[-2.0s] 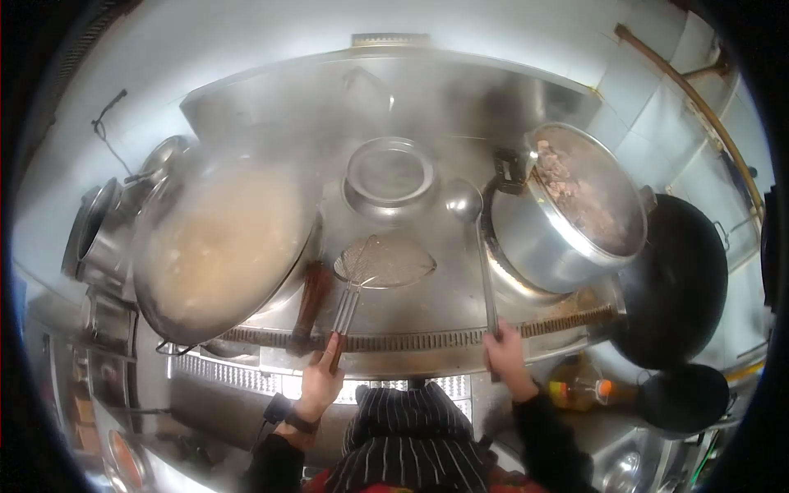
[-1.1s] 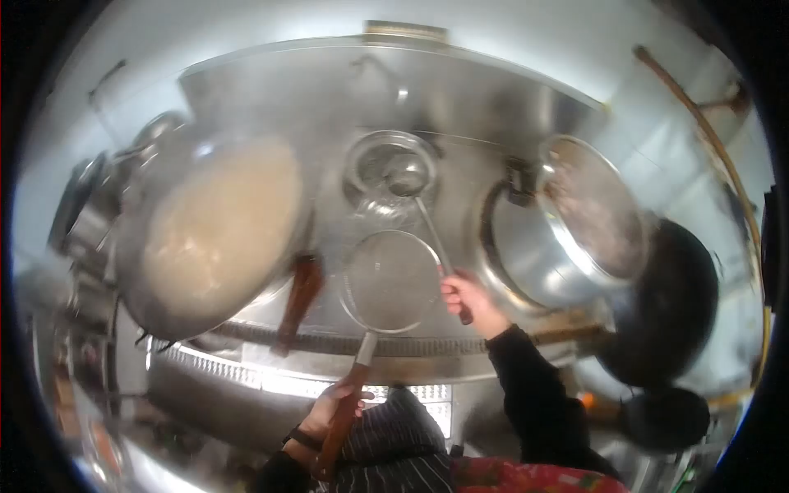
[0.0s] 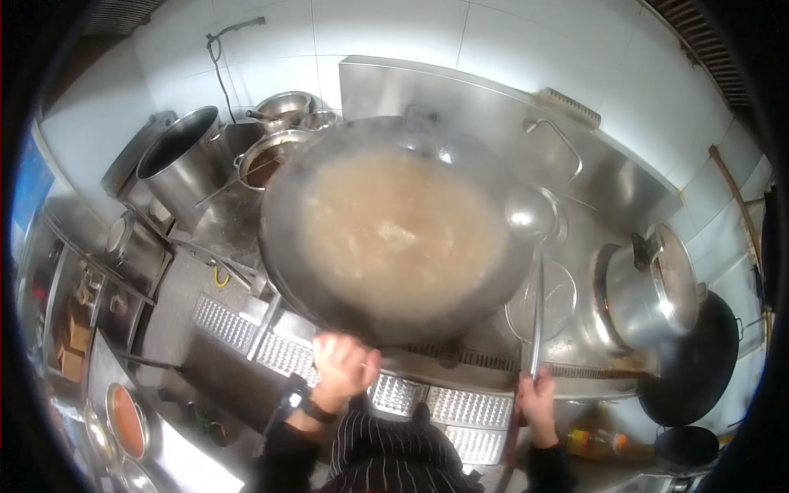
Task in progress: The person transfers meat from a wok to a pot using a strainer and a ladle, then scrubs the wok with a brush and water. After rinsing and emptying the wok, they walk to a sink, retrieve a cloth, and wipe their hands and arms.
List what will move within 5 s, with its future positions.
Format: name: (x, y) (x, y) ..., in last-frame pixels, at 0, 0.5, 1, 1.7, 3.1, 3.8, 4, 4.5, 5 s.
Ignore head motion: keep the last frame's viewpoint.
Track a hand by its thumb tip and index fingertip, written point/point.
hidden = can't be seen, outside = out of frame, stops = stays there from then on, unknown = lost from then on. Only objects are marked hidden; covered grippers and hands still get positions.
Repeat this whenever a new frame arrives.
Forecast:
large black wok: (397, 232) (394, 222) (406, 206) (405, 190) (413, 185) (403, 185) (405, 179) (409, 178) (420, 166)
long steel ladle: (528, 216) (533, 219) (550, 211) (553, 186) (555, 177) (553, 168) (555, 167) (557, 164) (558, 159)
left hand: (368, 352)/(361, 355) (376, 311)/(361, 330) (391, 236)/(378, 256) (382, 148)/(372, 173) (409, 115)/(392, 137) (424, 84)/(406, 106) (429, 77)/(411, 100) (440, 62)/(416, 83) (459, 42)/(436, 54)
right hand: (523, 375)/(525, 375) (506, 367)/(515, 359) (509, 353)/(515, 346) (502, 338)/(508, 333) (510, 323)/(516, 320) (522, 312)/(527, 311) (526, 308)/(529, 307) (531, 299)/(534, 299) (536, 289)/(538, 289)

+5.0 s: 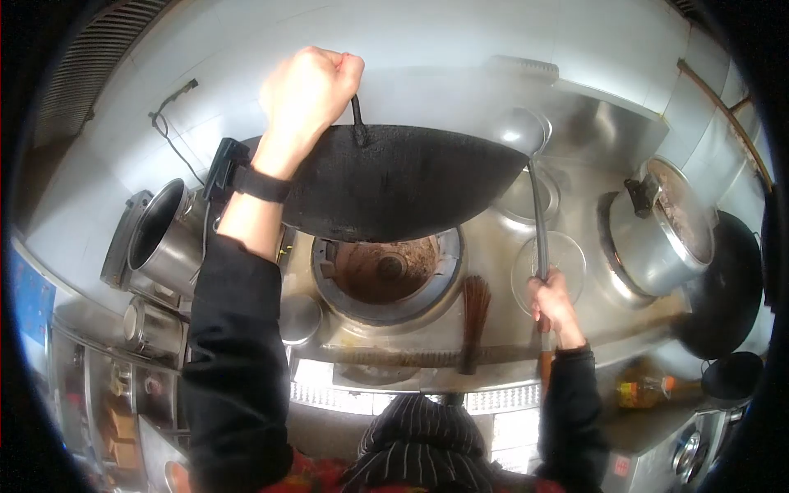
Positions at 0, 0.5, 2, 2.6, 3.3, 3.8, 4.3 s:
large black wok: (382, 182) (392, 153) hidden (380, 244) (397, 198) (387, 111) (382, 216)
long steel ladle: (519, 133) (523, 129) hidden (541, 116) (619, 160) (613, 216) (534, 187)
steel swivel faucet: (536, 115) (536, 115) (536, 115) (510, 102) hidden hidden (473, 85)
left hand: (350, 57)/(334, 79) (360, 27)/(337, 43) unknown

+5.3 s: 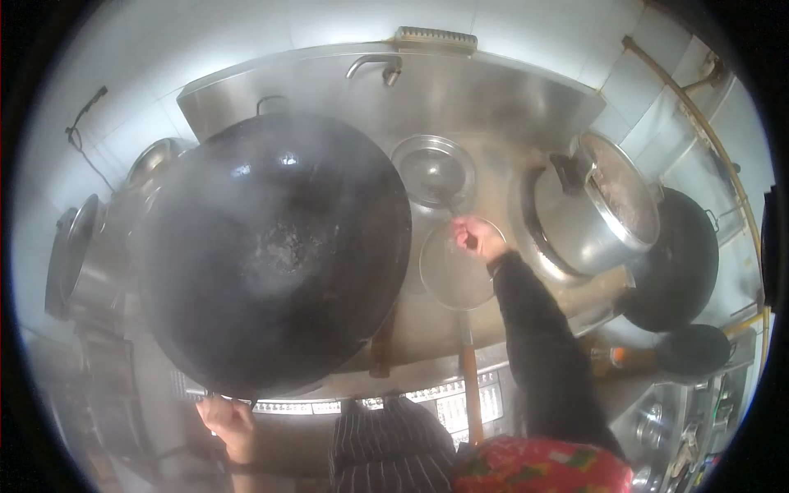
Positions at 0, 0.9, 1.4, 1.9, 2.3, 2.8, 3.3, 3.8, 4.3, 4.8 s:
large black wok: (274, 256) (274, 252) (267, 253) (267, 253) (267, 253) (267, 253) (267, 253) (263, 275) (267, 274) (272, 276)
long steel ladle: (432, 176) (433, 175) (400, 150) (425, 121) (426, 170) (355, 180) (465, 170) (455, 273) stops
left hand: (232, 405)/(232, 415) (239, 395)/(225, 369) (329, 218)/(334, 222) (294, 257)/(295, 251) (273, 255)/(263, 235) (300, 229)/(310, 232) (258, 300)/(257, 291) (242, 386)/(227, 383) (243, 385)/(231, 382) (226, 381)/(218, 385)
right hand: (457, 224)/(455, 226) (467, 218)/(462, 220) (517, 291)/(500, 285) (494, 244)/(494, 233) (478, 212)/(469, 213) (489, 308)/(465, 299) (452, 350)/(458, 338) (451, 365)/(456, 348) (435, 426)/(447, 406) (411, 381)/(419, 363)

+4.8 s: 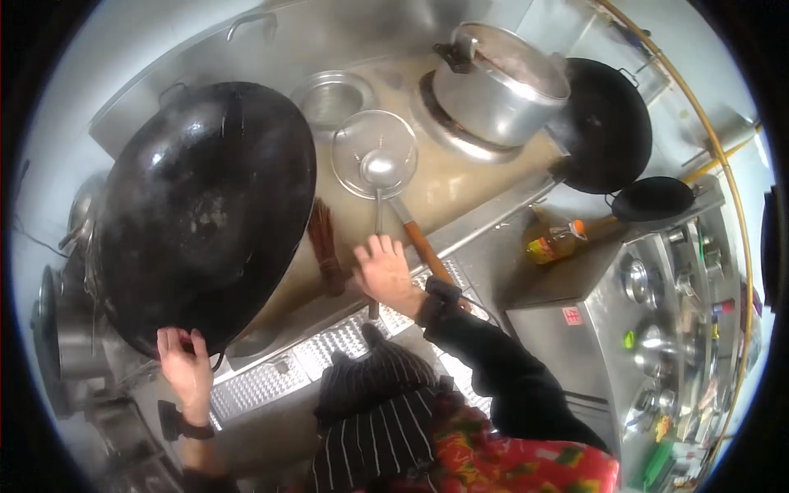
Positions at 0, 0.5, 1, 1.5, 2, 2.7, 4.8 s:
large black wok: (205, 219) (210, 217) (201, 225) (174, 235) (153, 252) (152, 264) (146, 256)
brown bamboo wok brush: (325, 246) (325, 246) (330, 244) (212, 201) (214, 214) (190, 208) (203, 260)
left hand: (191, 334)/(185, 342) (191, 333)/(190, 356) (201, 345)/(200, 365) (202, 348)/(203, 367) (201, 348)/(202, 368) (204, 348)/(206, 368) (206, 355)/(207, 369)
right hand: (363, 272)/(363, 251) (364, 277)/(363, 262) (329, 265)/(347, 257) (271, 211)/(261, 185) (243, 218)/(246, 213) (217, 207)/(211, 196) (230, 264)/(228, 244)

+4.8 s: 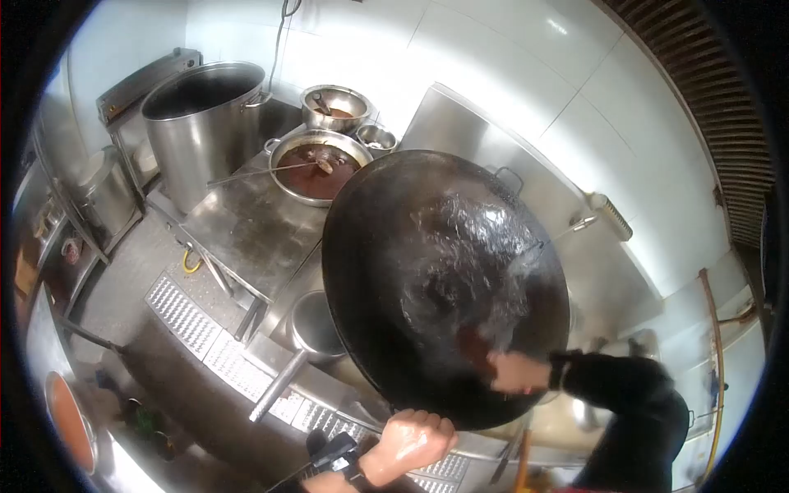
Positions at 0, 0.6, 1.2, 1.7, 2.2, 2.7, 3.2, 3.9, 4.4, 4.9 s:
large black wok: (445, 288) (445, 283) (472, 300) (475, 306) (475, 299) (464, 294) (462, 292) (478, 303) (479, 302) (473, 296)
brown bamboo wok brush: (483, 355) (518, 325) (424, 342) (539, 347) (417, 309) (388, 318) (439, 270) (543, 383) (441, 306) (467, 243)
left hand: (448, 430)/(433, 439) (453, 428)/(438, 435) (452, 423)/(442, 431) (429, 419)/(421, 425) (432, 412)/(423, 419) (433, 415)/(423, 418) (433, 416)/(422, 419) (423, 410)/(413, 419) (427, 412)/(413, 421) (417, 413)/(401, 424)
right hand: (493, 378)/(487, 356) (523, 338)/(523, 320) (452, 367)/(437, 332) (564, 364)/(553, 351) (439, 344)/(433, 313) (428, 367)/(414, 324) (449, 312)/(450, 285) (572, 389)/(554, 375) (468, 333)/(454, 308) (487, 275)/(483, 266)

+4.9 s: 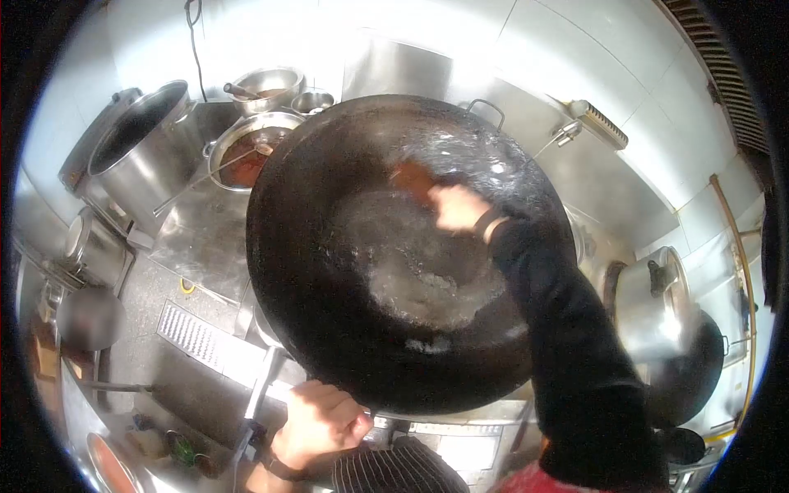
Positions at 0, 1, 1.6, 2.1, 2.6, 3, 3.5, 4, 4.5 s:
large black wok: (409, 254) (454, 276) (611, 256) (554, 133) (573, 132) (623, 231) (614, 225) (506, 128) (605, 239)
long steel ladle: (528, 418) (528, 418) (528, 418) (575, 323) (642, 260) (665, 116) (672, 203) (658, 281) (651, 239)
brown bamboo wok brush: (422, 186) (505, 376) (517, 367) (500, 375) stops
steel swivel faucet: (566, 132) (566, 132) (566, 132) (566, 132) (566, 132) (566, 132) (597, 153) (596, 163) (596, 163)
left hand: (362, 408)/(344, 422) (361, 408)/(348, 421) (627, 120)/(553, 156) outside (626, 21)/outside (621, 144)/(579, 175) (620, 69)/(580, 87) outside (607, 117)/(578, 147)
right hand: (451, 218)/(446, 208) (557, 391)/(527, 363) (518, 410)/(535, 379) (516, 428)/(523, 425) (588, 381)/(584, 385) (646, 250)/(641, 252) (641, 318)/(639, 323) (613, 398)/(614, 393) (608, 366)/(607, 362)

